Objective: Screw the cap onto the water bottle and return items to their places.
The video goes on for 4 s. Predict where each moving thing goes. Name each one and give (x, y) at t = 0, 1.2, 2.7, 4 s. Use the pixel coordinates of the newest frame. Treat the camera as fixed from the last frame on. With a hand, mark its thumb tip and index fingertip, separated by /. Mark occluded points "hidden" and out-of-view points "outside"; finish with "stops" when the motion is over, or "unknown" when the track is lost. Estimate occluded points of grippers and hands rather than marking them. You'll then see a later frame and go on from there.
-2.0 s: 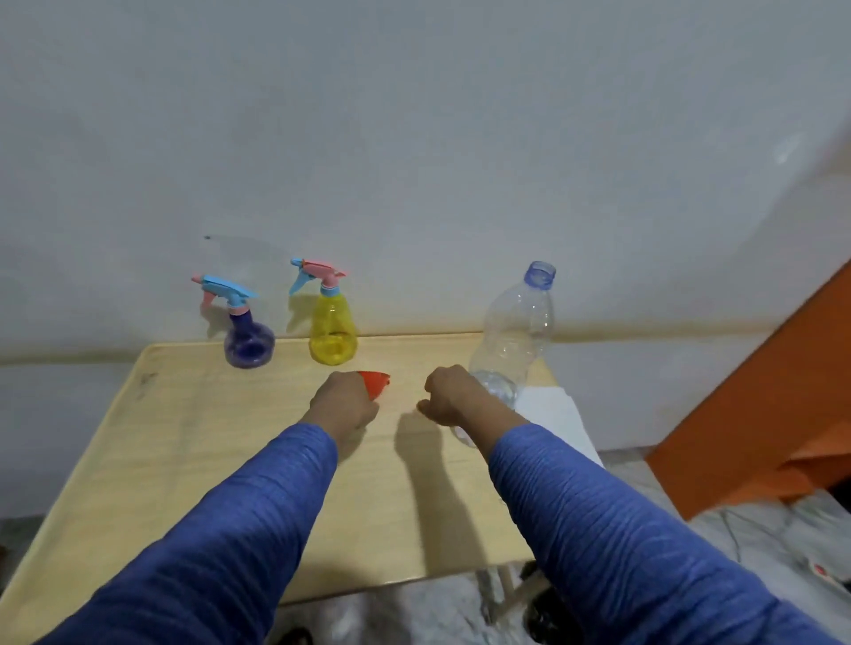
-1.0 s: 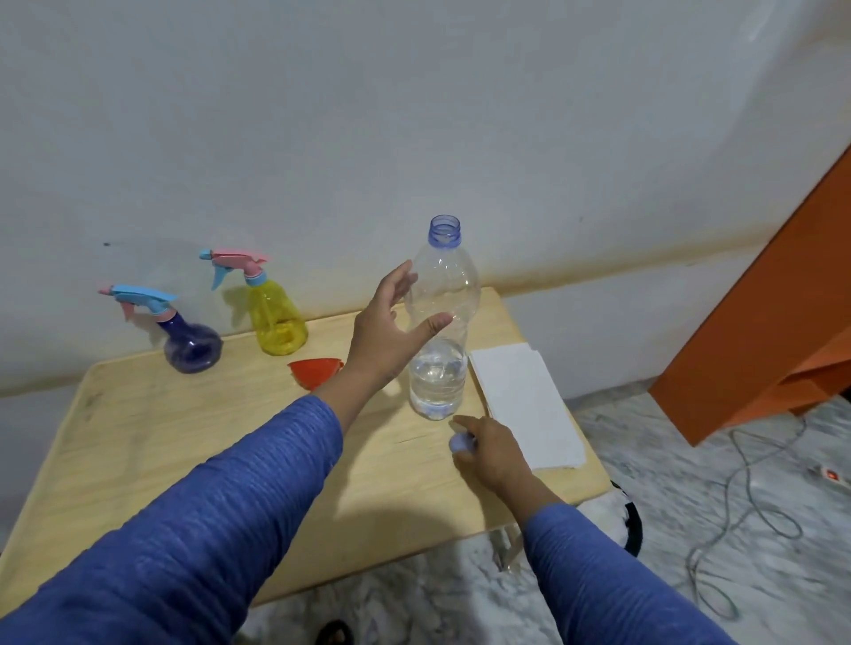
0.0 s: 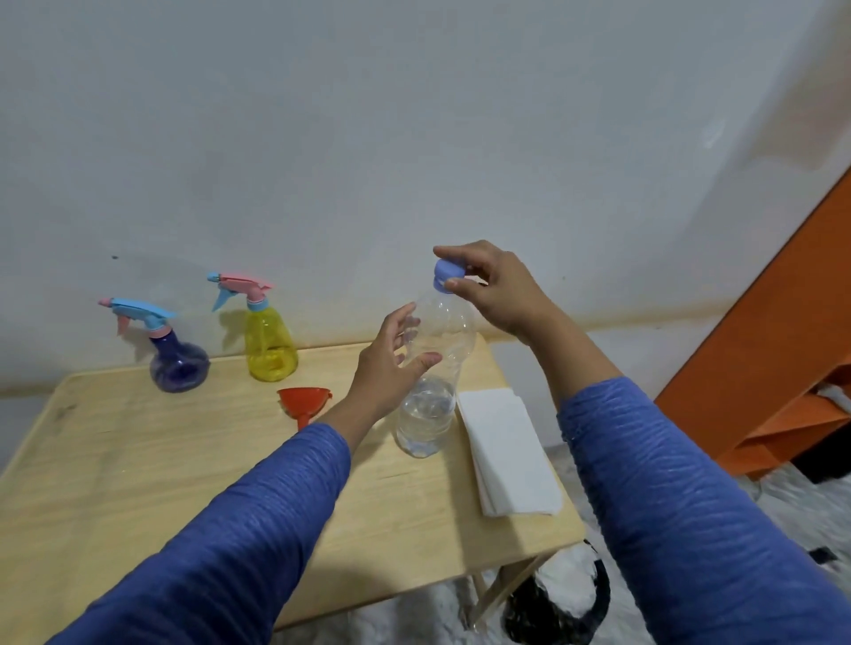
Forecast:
clear plastic water bottle: (436, 363) (434, 367) (430, 351) (394, 268)
blue bottle cap: (449, 271) (449, 276) (442, 270) (401, 202)
red funnel: (303, 402) (303, 402) (303, 402) (335, 348)
left hand: (441, 354)/(414, 305) (441, 353)/(412, 305) (377, 397)/(383, 357) (345, 358)/(311, 343)
right hand: (447, 280)/(436, 252) (432, 275)/(436, 261) (404, 360)/(472, 307) (379, 283)/(423, 229)

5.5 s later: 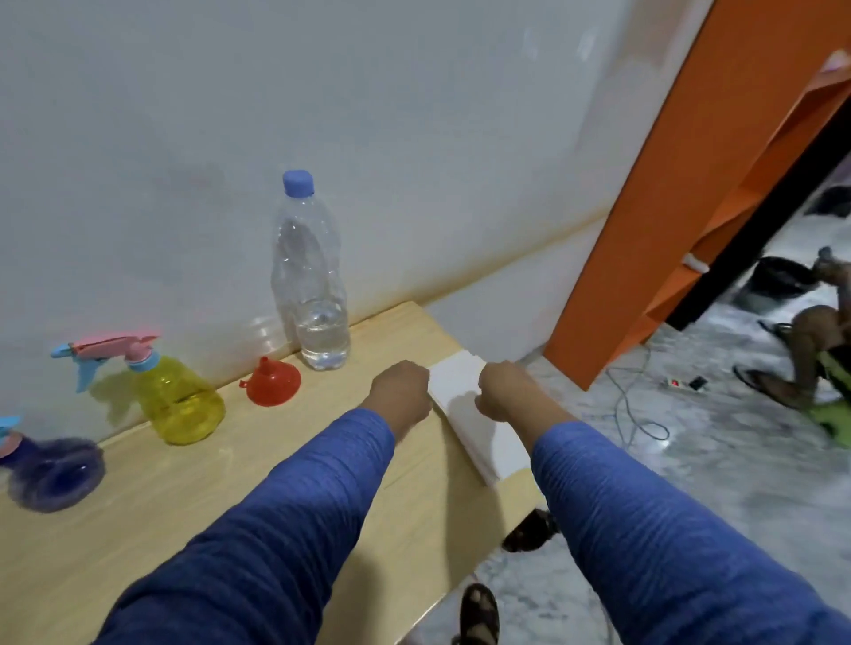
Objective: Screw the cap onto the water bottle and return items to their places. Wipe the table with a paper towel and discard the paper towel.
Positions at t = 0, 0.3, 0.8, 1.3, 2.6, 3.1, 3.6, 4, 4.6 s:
white paper towel sheet: (476, 419) (476, 419) (480, 412) (477, 415) (381, 328) (326, 424) (346, 424) (323, 419) (179, 495)
left hand: (425, 396)/(421, 377) (471, 433)/(471, 408) (479, 432)/(478, 414) (471, 422)/(474, 417) (348, 326)/(351, 319) (321, 443)/(315, 448) (329, 428)/(311, 397) (300, 426)/(282, 401) (134, 522)/(111, 493)
right hand: (483, 389)/(488, 384) (498, 446)/(501, 448) (487, 456)/(499, 435) (501, 438)/(494, 437) (424, 329)/(417, 323) (367, 422)/(366, 413) (346, 441)/(358, 401) (314, 430)/(320, 396) (146, 521)/(159, 479)

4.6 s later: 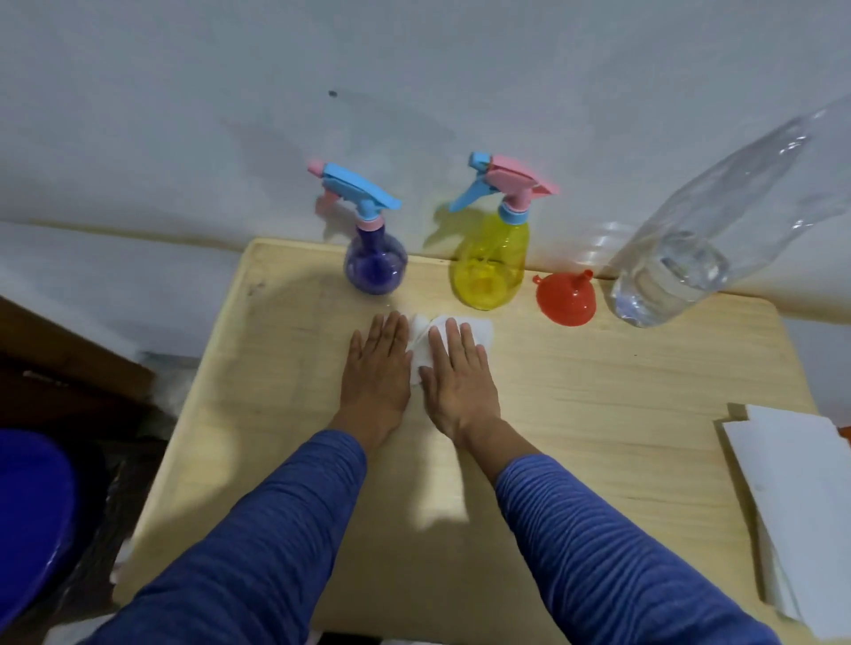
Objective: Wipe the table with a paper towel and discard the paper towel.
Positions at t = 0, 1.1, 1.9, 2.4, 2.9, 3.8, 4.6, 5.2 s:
white paper towel sheet: (432, 343) (462, 400) (613, 452) (374, 446) (272, 487) (568, 589) outside outside
left hand: (405, 347)/(399, 310) (437, 409)/(431, 364) (585, 462)/(586, 417) (342, 463)/(338, 415) (241, 511)/(233, 459) (546, 605)/(534, 542) outside outside
right hand: (424, 360)/(436, 324) (468, 428)/(470, 384) (613, 484)/(622, 443) (390, 479)/(388, 427) (299, 522)/(285, 470) outside/(568, 591) outside outside

